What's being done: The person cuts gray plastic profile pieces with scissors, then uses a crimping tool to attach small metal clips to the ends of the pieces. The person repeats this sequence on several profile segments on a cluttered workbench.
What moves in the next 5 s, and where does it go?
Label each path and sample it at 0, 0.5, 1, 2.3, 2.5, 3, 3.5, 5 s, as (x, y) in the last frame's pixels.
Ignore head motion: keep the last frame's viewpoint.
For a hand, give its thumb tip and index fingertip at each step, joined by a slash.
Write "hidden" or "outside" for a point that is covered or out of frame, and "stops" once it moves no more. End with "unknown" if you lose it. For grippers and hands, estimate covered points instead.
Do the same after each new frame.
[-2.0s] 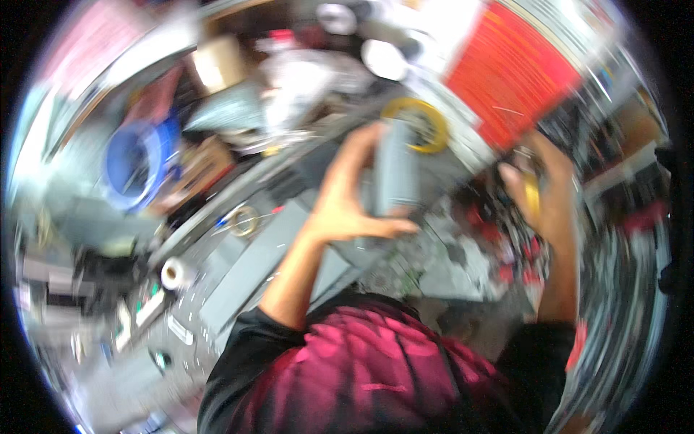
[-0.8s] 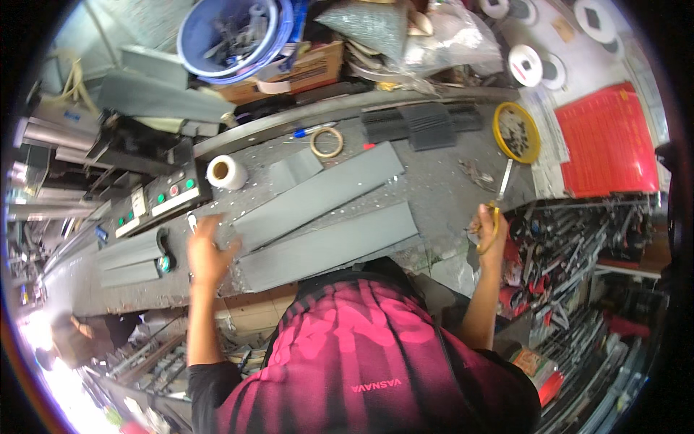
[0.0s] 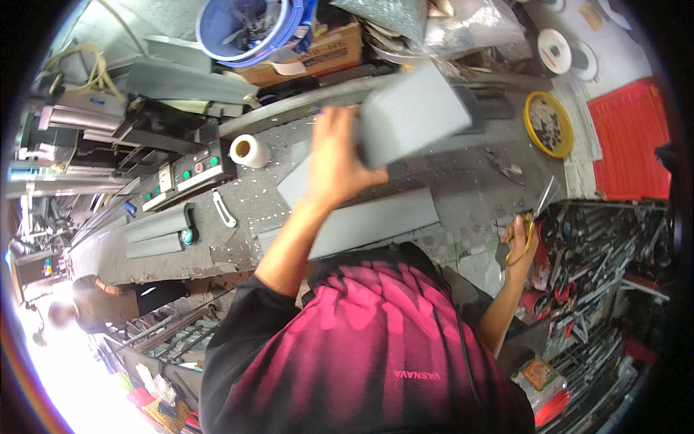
gray plastic profile piece: (380, 136) (291, 127) (307, 192) (293, 165) (303, 159) (348, 140) (346, 110) (353, 103)
yellow-handled scissors: (531, 219) (521, 204) (516, 194) (474, 180) (472, 178) (489, 175) (479, 166) (459, 20)
left hand: (375, 168)/(353, 111) (354, 173)/(286, 114) (365, 196)/(329, 123) (308, 185)/(251, 108) (327, 185)/(264, 101) (370, 193)/(303, 68) (378, 171)/(310, 55) (387, 181)/(354, 43)
right hand: (518, 217)/(513, 225) (506, 200)/(503, 207) (497, 193)/(499, 200) (455, 185)/(462, 192) (454, 183)/(462, 190) (468, 178)/(476, 181) (459, 174)/(469, 179) (484, 45)/(508, 28)

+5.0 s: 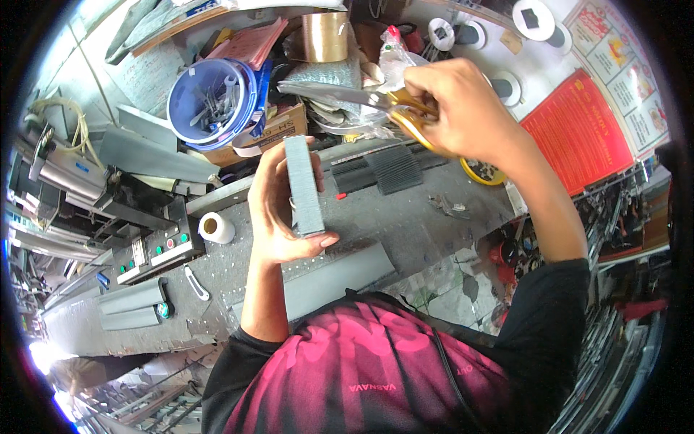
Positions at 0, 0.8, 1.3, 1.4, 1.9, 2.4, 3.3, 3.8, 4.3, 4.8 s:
gray plastic profile piece: (305, 187) (320, 188) (311, 195) (303, 196) (146, 292) (127, 298) (138, 313) stops
gray plastic profile piece: (325, 277) (325, 277) (325, 277) (325, 277) (325, 277) (325, 277) (309, 292) (233, 261) (244, 229) (313, 218)
yellow-handled scissors: (380, 103) (374, 228) (382, 231) (388, 230) (460, 164) (433, 200) (372, 268) (346, 259) (339, 251) (432, 173)
left hand: (337, 242)/(302, 135) (343, 237)/(312, 137) (334, 253)/(307, 141) (329, 253)/(300, 144) (128, 302)/(114, 250) (143, 325)/(115, 272) (321, 307)/(311, 270) (302, 278)/(315, 240) (215, 260)/(200, 188) (343, 269)/(307, 185)
right hand: (400, 118)/(418, 99) (414, 220)/(417, 187) (432, 208)/(437, 199) (439, 203)/(443, 194) (446, 186)/(455, 181) (415, 218)/(429, 215) (365, 281)/(375, 254) (335, 282)/(337, 240) (329, 272)/(336, 235) (337, 194)/(386, 156)

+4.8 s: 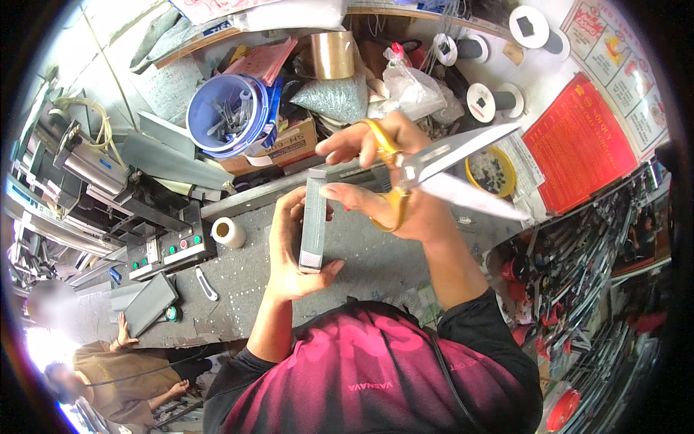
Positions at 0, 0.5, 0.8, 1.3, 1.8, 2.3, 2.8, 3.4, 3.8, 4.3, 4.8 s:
gray plastic profile piece: (313, 220) (283, 215) (277, 208) (278, 205) (279, 204) (295, 216) (276, 219) (293, 210) (287, 213) (302, 204) (170, 314)
yellow-handled scissors: (412, 174) (242, 159) (292, 179) (276, 242) (304, 176) (297, 180) (321, 172) (290, 266) (294, 272) (359, 208) (266, 276)
left hand: (337, 266)/(308, 189) (278, 279)/(252, 181) (268, 276)/(242, 183) (269, 269)/(243, 180) (268, 271)/(251, 183) (281, 279)/(262, 187) (252, 291)/(251, 186) (271, 263)/(252, 182) (256, 286)/(254, 181) (289, 278)/(254, 205) (209, 337)/(167, 290)
right hand: (327, 193)/(368, 159) (238, 186)/(253, 167) (242, 235)/(262, 200) (246, 265)/(265, 246) (303, 217)/(340, 154) (325, 181)/(339, 152) (355, 178)/(363, 159) (332, 259)/(333, 232) (344, 257)/(346, 245) (351, 224)/(374, 218) (277, 287)/(280, 274)

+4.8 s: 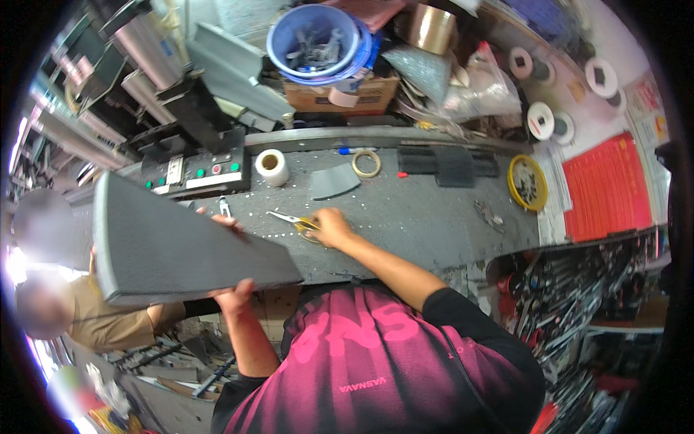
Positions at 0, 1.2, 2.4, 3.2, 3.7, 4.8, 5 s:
gray plastic profile piece: (184, 244) (375, 251) (388, 248) stops
metal crimping pliers: (489, 215) (487, 214) (473, 233) (472, 228) (474, 253) (446, 265) (446, 266)
left hand: (254, 278)/(202, 213) (390, 266)/(398, 238) (390, 255)/(393, 250) (417, 253)/(420, 243) (416, 255)/(419, 246) (421, 267)/(422, 266) (421, 265)/(423, 266)
right hand: (306, 237)/(312, 225) (478, 231)/(488, 216) (428, 254)/(444, 241) (424, 252)/(446, 241) (440, 274)/(440, 275) (429, 297)/(435, 291) (428, 296)/(434, 292)

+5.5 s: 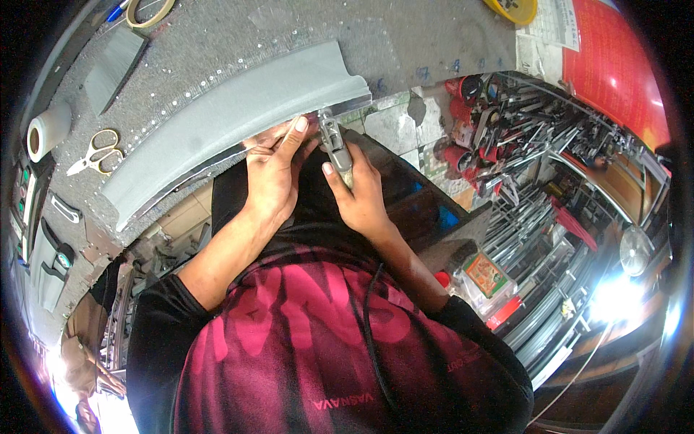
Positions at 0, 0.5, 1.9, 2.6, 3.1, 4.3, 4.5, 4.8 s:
gray plastic profile piece: (233, 125) (234, 125) (222, 126) (209, 131) (243, 103) (253, 86) (255, 82) (271, 83)
metal crimping pliers: (335, 143) (332, 143) (339, 132) (353, 140) (366, 102) (284, 93) (281, 90) (276, 94)
left hand: (300, 124)/(303, 117) (304, 127)/(306, 117) (171, 190)/(178, 188) (201, 177)/(195, 158) (231, 145)/(226, 127) (246, 108)/(238, 108) (240, 114)/(235, 112) (236, 117)/(232, 116)
right hand: (327, 164)/(337, 146) (322, 163)/(331, 145) (325, 150)/(337, 147) (343, 159)/(345, 145) (362, 105)/(356, 84) (250, 115)/(277, 105) (255, 108)/(266, 110) (253, 104)/(268, 118)

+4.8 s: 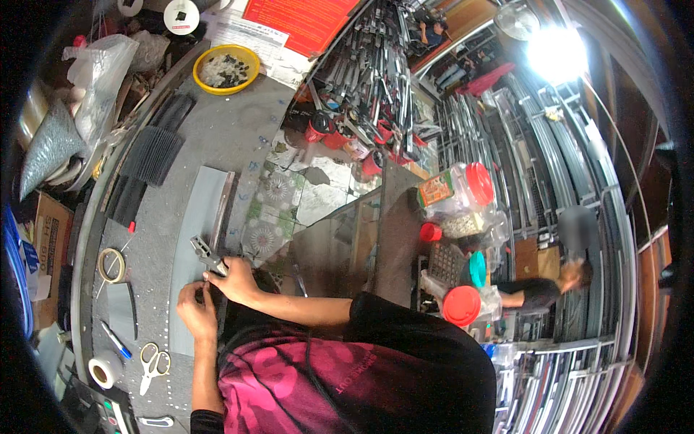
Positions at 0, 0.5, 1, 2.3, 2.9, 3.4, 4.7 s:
gray plastic profile piece: (201, 255) (200, 262) (195, 249) (196, 254) (200, 245) (196, 242) (204, 290)
yellow-handled scissors: (152, 366) (152, 366) (152, 366) (152, 366) (152, 366) (152, 366) (149, 335)
metal crimping pliers: (209, 257) (212, 252) (205, 223) (208, 266) (209, 135) (215, 135) (231, 136)
left hand: (203, 286)/(201, 287) (213, 335)/(199, 325) (210, 334)/(200, 329) (190, 335)/(174, 339) (188, 332)/(176, 332) (176, 339)/(171, 349) (222, 271)/(186, 262)
right hand: (204, 273)/(220, 272) (211, 271)/(221, 266) (209, 230)/(213, 229) (218, 275)/(227, 261) (211, 150)/(217, 138) (217, 154)/(216, 151) (167, 324)/(162, 315)

